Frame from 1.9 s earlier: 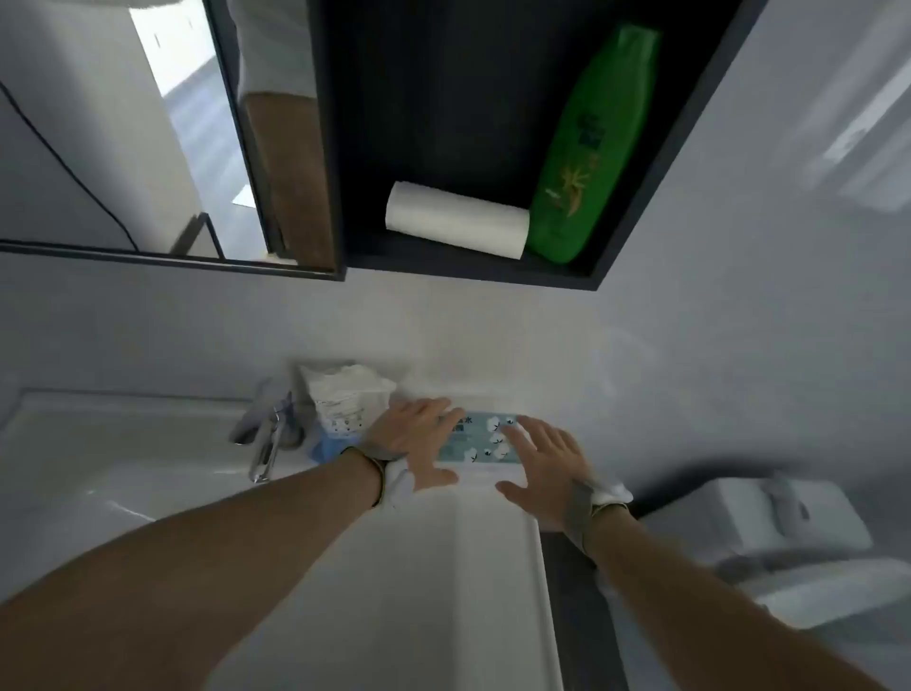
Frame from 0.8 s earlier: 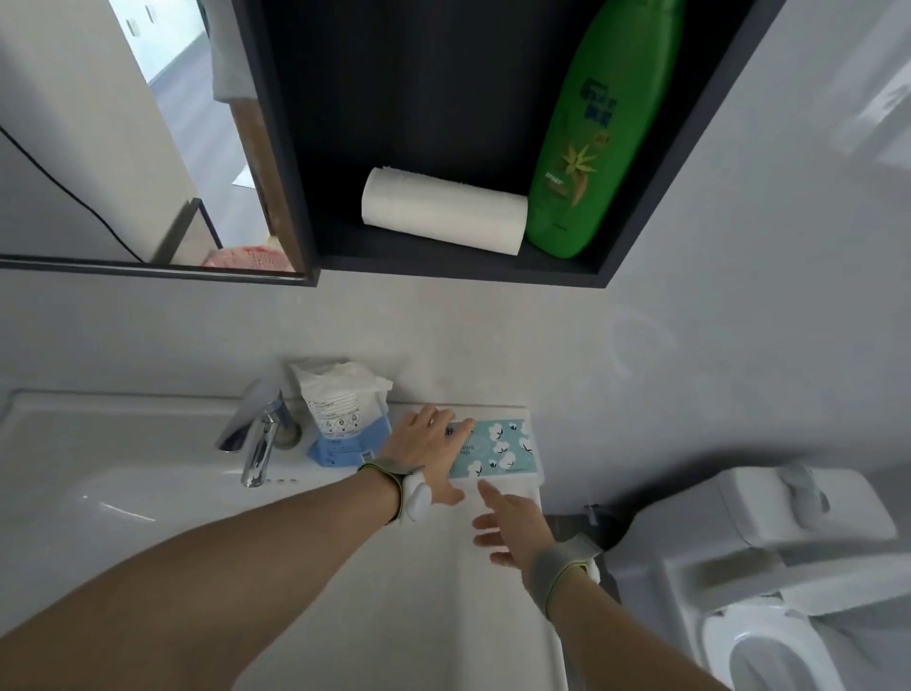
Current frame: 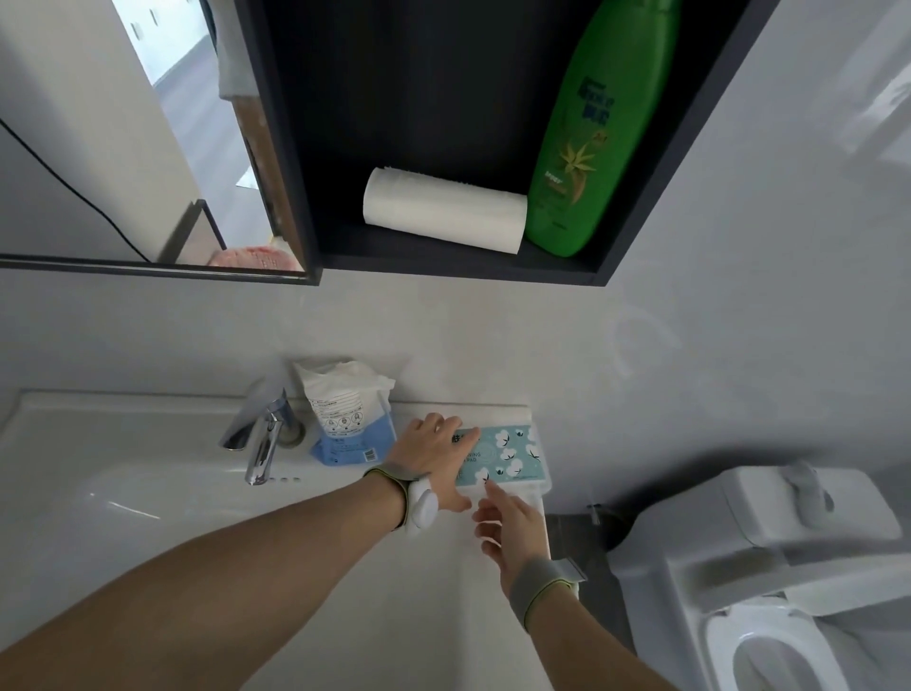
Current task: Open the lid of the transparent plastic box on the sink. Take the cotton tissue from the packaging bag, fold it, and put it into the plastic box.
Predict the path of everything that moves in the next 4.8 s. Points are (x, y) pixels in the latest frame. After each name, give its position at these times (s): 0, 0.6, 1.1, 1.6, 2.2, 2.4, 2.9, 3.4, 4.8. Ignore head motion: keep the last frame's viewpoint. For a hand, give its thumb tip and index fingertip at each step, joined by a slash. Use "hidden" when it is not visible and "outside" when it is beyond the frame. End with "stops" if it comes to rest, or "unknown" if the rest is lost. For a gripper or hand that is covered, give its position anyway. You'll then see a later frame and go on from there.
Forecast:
transparent plastic box with hinged lid: (494, 459) (498, 455) (494, 459) (495, 461) (486, 473) (487, 474) (487, 474) (486, 486) (490, 545)
left hand: (471, 503)/(474, 427) (473, 472)/(473, 436) (469, 392)/(463, 370) (461, 413)/(469, 371) (440, 453)/(447, 419) (439, 458)/(446, 428) (436, 456)/(447, 430) (432, 472)/(443, 449) (358, 436)/(322, 398)
right hand: (485, 487)/(479, 510) (510, 483)/(485, 516) (505, 514)/(495, 529) (505, 514)/(492, 533) (502, 531)/(491, 547) (501, 531)/(491, 548) (501, 526)/(491, 547) (495, 547)/(495, 585) (484, 508)/(491, 524)

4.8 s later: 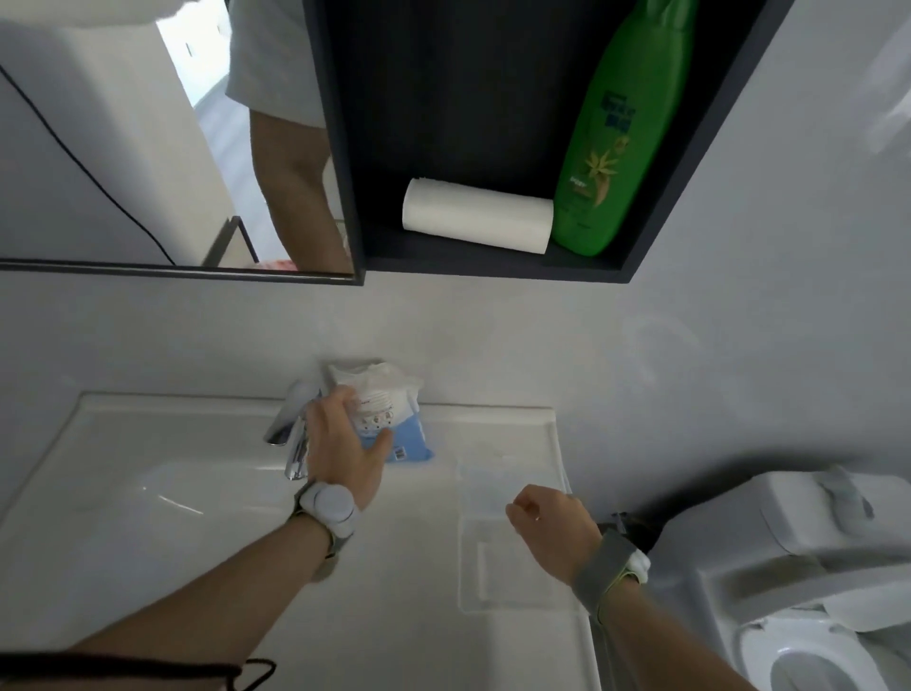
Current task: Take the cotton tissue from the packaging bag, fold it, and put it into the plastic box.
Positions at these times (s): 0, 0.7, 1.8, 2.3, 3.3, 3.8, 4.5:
white and blue packaging bag: (384, 415) (419, 400) (493, 423) (487, 431) (507, 434) (508, 436) (501, 433)
left hand: (387, 432)/(354, 395) (401, 371)/(391, 376) (485, 432)/(471, 382) (491, 468)/(474, 390) (487, 423)/(490, 420) (483, 432)/(492, 417) (484, 453)/(485, 438)
right hand: (510, 501)/(517, 517) (520, 481)/(522, 497) (520, 418)/(513, 415) (523, 435)/(518, 428) (529, 431)/(529, 438) (538, 432)/(533, 429) (516, 412)/(512, 402)

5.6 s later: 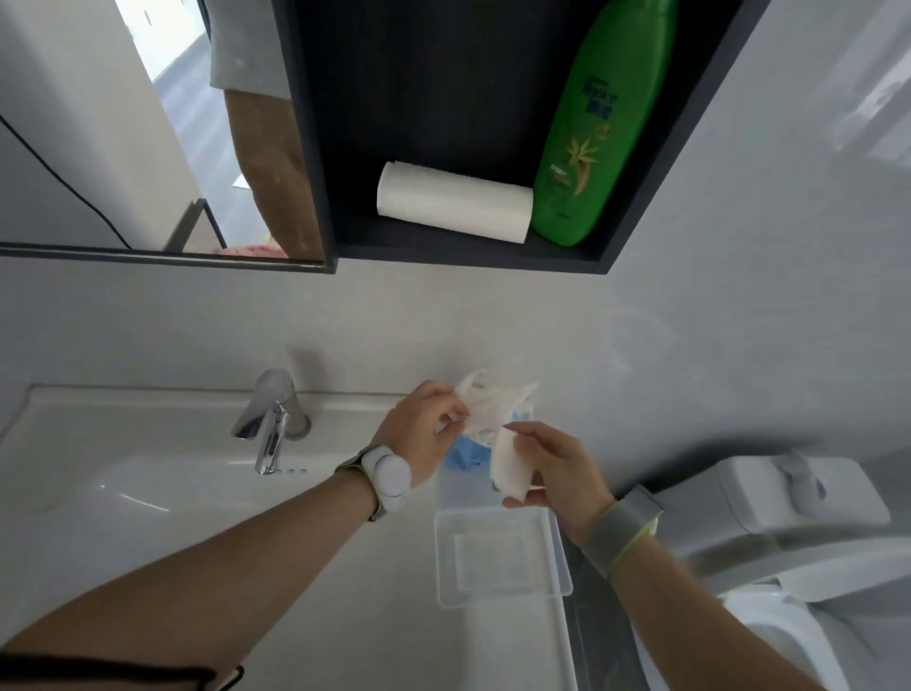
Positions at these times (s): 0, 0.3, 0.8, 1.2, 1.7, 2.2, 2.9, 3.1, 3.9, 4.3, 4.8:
white and blue packaging bag: (485, 420) (488, 423) (488, 426) (491, 426) (491, 426) (480, 434) (477, 439) (478, 439) (481, 440) (481, 437) (487, 431)
white cotton tissue: (510, 463) (478, 523) (456, 548) stops
left hand: (459, 421)/(464, 416) (460, 420)/(465, 417) (458, 429)/(464, 426) (456, 431)/(464, 427) (458, 430)/(464, 427) (457, 435)/(465, 432) (462, 438)/(466, 438) (457, 436)/(463, 436) (464, 440)/(468, 440) (464, 441)/(468, 441) (462, 439)/(464, 426)
right hand: (516, 442)/(503, 434) (480, 526)/(472, 491) (466, 534)/(467, 545) (467, 531)/(486, 538) (478, 522)/(492, 542) (491, 387)/(486, 388) (472, 418)/(479, 423) (482, 412)/(484, 412) (477, 422)/(487, 420) (487, 400)/(480, 403) (525, 393)/(505, 390)

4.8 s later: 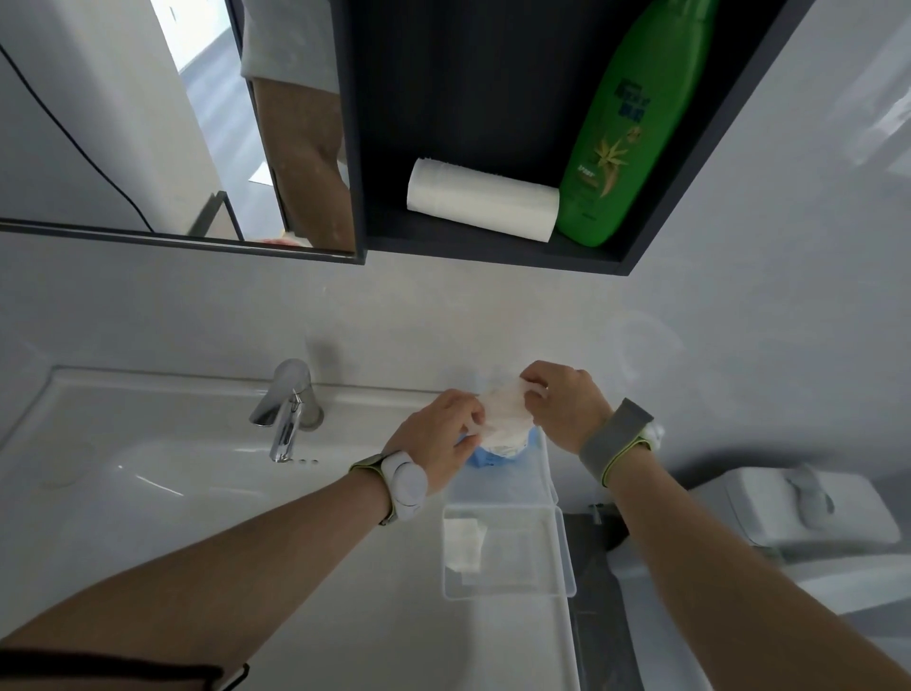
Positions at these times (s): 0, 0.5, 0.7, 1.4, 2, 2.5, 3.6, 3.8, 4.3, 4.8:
white cotton tissue: hidden hidden hidden (528, 382) (487, 526) (462, 541) stops
left hand: (475, 435)/(477, 421) (478, 433)/(500, 401) (478, 434)/(500, 407) (470, 424)/(484, 412) (474, 427)/(485, 417) (475, 427)/(488, 421) stops
right hand: (539, 391)/(519, 388) (530, 393)/(512, 394) (530, 399)/(512, 400) (541, 380)/(534, 377) (492, 521)/(486, 506) (471, 523)/(467, 523) (481, 539)/(477, 548) (484, 517)/(490, 533) (502, 423)/(499, 395) (504, 410)/(504, 412)

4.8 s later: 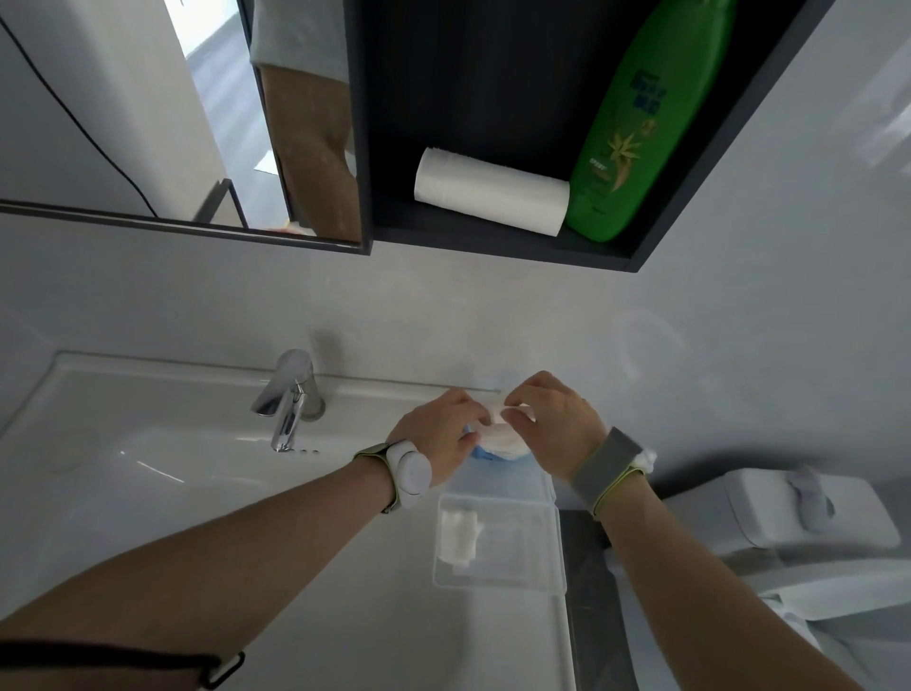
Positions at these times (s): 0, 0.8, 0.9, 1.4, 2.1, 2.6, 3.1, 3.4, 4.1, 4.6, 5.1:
white cotton tissue: hidden (501, 450) (504, 455) (463, 538) stops
left hand: (475, 430)/(487, 422) (477, 427)/(484, 424) (475, 426)/(484, 425) (476, 427)/(484, 425) (476, 428)/(483, 424) (477, 429)/(485, 428) (480, 429)/(488, 429) (480, 432)/(488, 433) (478, 436)/(486, 440) (478, 431)/(484, 428) (480, 433)/(484, 437)
right hand: (506, 406)/(506, 408) (513, 459)/(507, 446) (514, 461)/(509, 455) (474, 532)/(473, 535) (462, 520)/(478, 535) (521, 418)/(517, 425) (503, 404)/(503, 403) (494, 424)/(499, 421) (490, 426)/(498, 426) (484, 419)/(501, 422) (495, 416)/(508, 425)

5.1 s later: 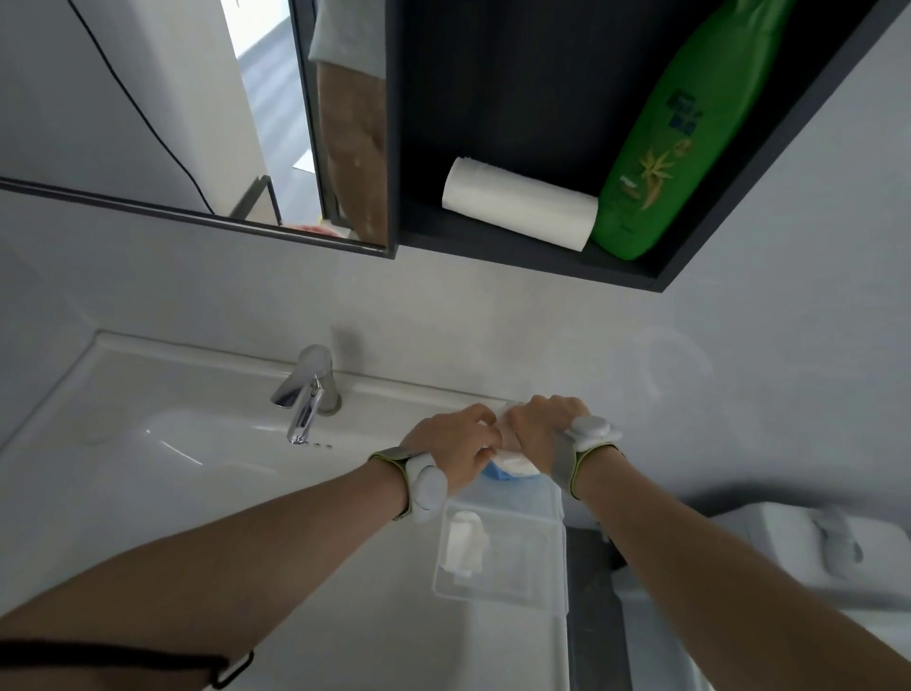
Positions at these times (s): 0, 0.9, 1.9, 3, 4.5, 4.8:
white cotton tissue: hidden (508, 417) (527, 412) (523, 411) (522, 417) (514, 422)
left hand: (493, 443)/(496, 447) (489, 440)/(489, 434) (496, 450)/(500, 435) (499, 401)/(499, 411) (506, 391)/(510, 396) (497, 389)/(504, 398)
right hand: (508, 427)/(521, 437) (529, 409)/(522, 414) (552, 388)/(543, 392) (537, 408)/(536, 400) (536, 409)/(538, 404) (524, 416)/(533, 414)

